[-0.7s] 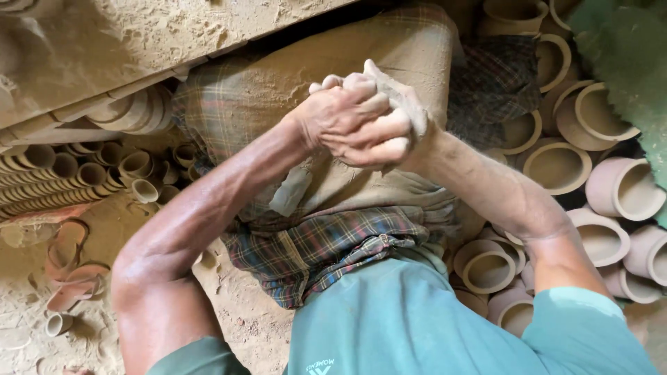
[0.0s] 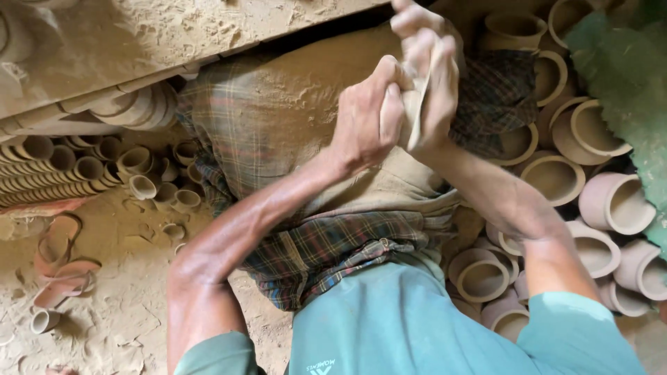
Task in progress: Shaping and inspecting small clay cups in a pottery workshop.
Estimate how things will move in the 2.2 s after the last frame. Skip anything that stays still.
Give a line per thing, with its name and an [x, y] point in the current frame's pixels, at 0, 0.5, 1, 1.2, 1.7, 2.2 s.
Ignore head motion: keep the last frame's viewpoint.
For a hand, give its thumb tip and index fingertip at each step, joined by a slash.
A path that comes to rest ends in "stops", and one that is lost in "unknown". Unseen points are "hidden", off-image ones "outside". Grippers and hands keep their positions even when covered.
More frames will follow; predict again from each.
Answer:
small ribbed clay cup mold: hidden [378, 101] [414, 93] [414, 94] [408, 94] [408, 109]
flat piece of soft grey clay: [416, 102] [424, 102] [442, 99] [442, 99] [440, 100] [435, 93]
left hand: [393, 83]/[397, 77] [364, 73]/[365, 80] [420, 118]/[411, 65] [414, 117]/[409, 65] [416, 126]/[409, 59] [410, 133]/[392, 79]
right hand: [437, 39]/[405, 62] [454, 28]/[432, 60] [468, 40]/[431, 64] [428, 92]/[471, 27] [451, 63]/[404, 36] [445, 105]/[421, 46]

